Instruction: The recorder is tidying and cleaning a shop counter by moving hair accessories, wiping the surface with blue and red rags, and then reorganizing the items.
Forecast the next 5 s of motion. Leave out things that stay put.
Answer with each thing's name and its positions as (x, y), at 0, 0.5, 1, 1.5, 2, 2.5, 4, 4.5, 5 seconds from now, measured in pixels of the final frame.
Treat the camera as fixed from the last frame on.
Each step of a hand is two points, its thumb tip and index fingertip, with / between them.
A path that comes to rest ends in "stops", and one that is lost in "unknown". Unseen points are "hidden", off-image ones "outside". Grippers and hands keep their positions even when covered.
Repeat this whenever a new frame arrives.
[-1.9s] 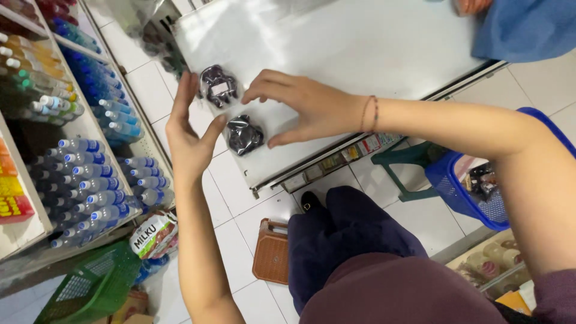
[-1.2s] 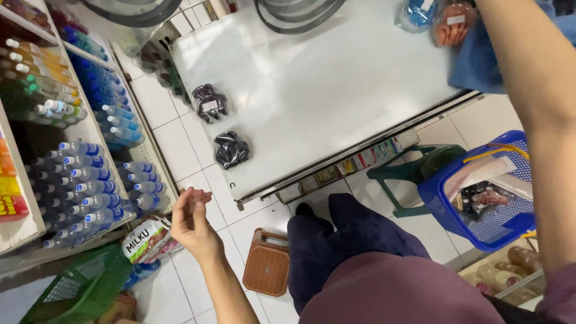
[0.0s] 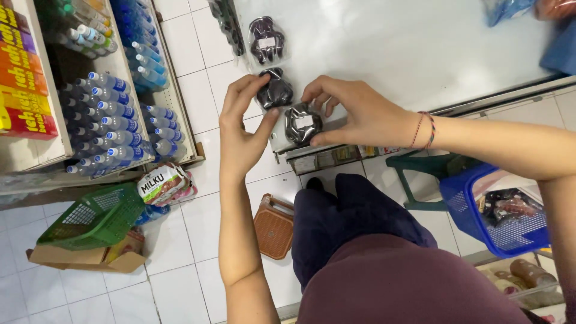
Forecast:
wrapped black hair claw: (275, 90) (287, 84) (225, 106) stops
wrapped black hair claw: (303, 124) (312, 126) (404, 117) stops
left hand: (278, 113)/(264, 82) (283, 109)/(283, 76) (233, 152)/(224, 142) (408, 203)/(411, 197) (469, 207)/(474, 206) (480, 204)/(483, 196) (498, 214)/(494, 205) (472, 182)/(480, 175) (489, 194)/(491, 186)
right hand: (315, 146)/(301, 101) (320, 143)/(304, 108) (417, 170)/(430, 155) (487, 226)/(493, 221) (481, 215)/(487, 208) (480, 215)/(491, 211) (495, 214)/(489, 213) (509, 225)/(499, 217) (513, 227)/(512, 217)

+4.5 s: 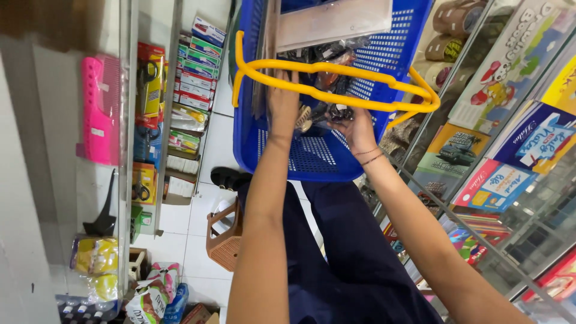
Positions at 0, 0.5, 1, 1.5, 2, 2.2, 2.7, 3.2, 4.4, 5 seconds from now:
wrapped black hair claw: hidden hidden hidden hidden hidden hidden (304, 155) outside outside outside
wrapped dark brown hair claw: (339, 112) (338, 115) (356, 150) (395, 167) (402, 161) (404, 157) (423, 157) (364, 277) outside outside
left hand: (293, 85)/(290, 68) (307, 97)/(300, 89) (311, 122)/(300, 107) (317, 90)/(316, 88) (308, 58)/(297, 52) (313, 58)/(300, 62) (293, 144)/(300, 133) outside outside outside
right hand: (353, 101)/(342, 98) (353, 113)/(343, 101) (373, 141)/(362, 131) (408, 156)/(394, 149) (414, 155)/(401, 148) (416, 150)/(403, 142) (436, 147)/(420, 134) (382, 269)/(355, 234) outside outside

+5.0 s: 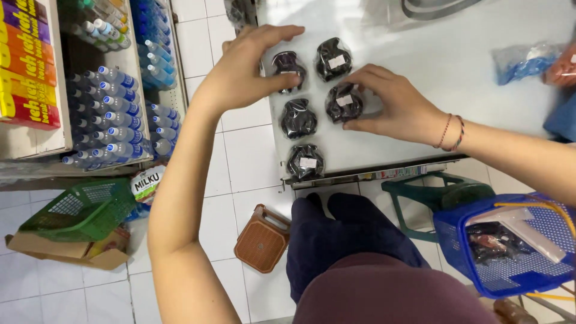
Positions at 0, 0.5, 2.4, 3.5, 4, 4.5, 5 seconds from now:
wrapped black hair claw: (298, 119) (298, 119) (298, 119) (298, 119) (292, 126) (272, 128) (272, 128)
wrapped dark brown hair claw: (345, 102) (342, 98) (340, 104) (340, 104) (337, 106) (310, 110) (310, 110)
wrapped blue hair claw: (524, 65) (524, 65) (524, 65) (524, 65) (524, 65) outside outside
left hand: (296, 82)/(298, 33) (281, 112)/(284, 65) (405, 191)/(430, 179) (283, 150)/(280, 122) (285, 133)/(290, 106) (247, 162)/(242, 138) (484, 155)/(551, 121)

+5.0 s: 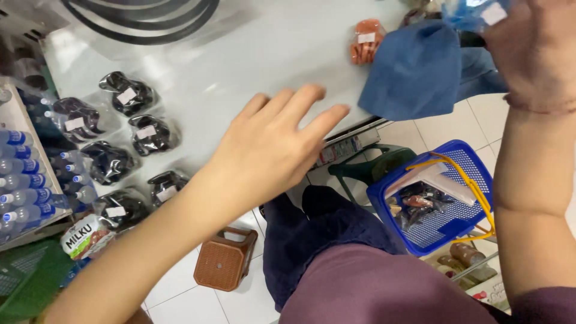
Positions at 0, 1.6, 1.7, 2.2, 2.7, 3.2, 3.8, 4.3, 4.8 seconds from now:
wrapped maroon hair claw: hidden (379, 22) (397, 19) (245, 40) (205, 73) (209, 71) stops
wrapped blue hair claw: (477, 13) (538, 127) (536, 124) (490, 113) (430, 131) (249, 126) (203, 124) (211, 113) (211, 113)
right hand: (518, 5)/outside (571, 124)/(551, 113) (572, 119)/(547, 114) (500, 118)/(495, 102) (448, 137)/(453, 112) (269, 127)/(251, 99) (218, 125)/(214, 105) (311, 39)/(327, 23) (470, 34)/(469, 42)

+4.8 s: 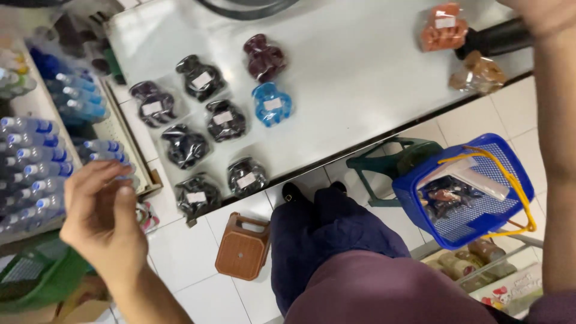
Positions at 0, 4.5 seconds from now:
left hand: (128, 182)/(123, 172) (482, 8)/(469, 13)
right hand: (534, 32)/(530, 40) outside

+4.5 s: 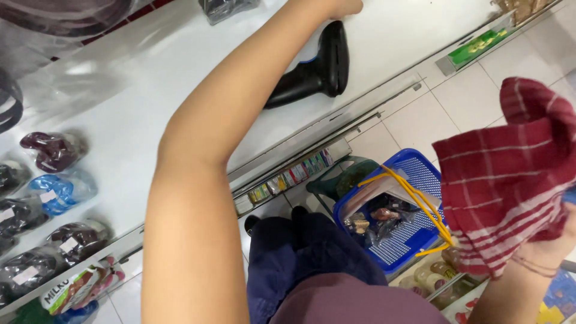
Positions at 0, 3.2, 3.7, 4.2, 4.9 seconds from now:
wrapped orange hair claw: hidden hidden (218, 128) (417, 22) hidden
blue rag: (570, 195) (480, 206) (460, 189) (458, 207) (422, 165)
red checked rag: (506, 180) (429, 228) (416, 217) (414, 230) (388, 201)
black barcode scanner: (313, 74) (313, 74) (313, 74) (313, 74) (280, 82)
right hand: (553, 193)/(536, 184) (471, 232)/(476, 203) (453, 214)/(458, 182) (452, 232)/(460, 205) (425, 194)/(422, 167)

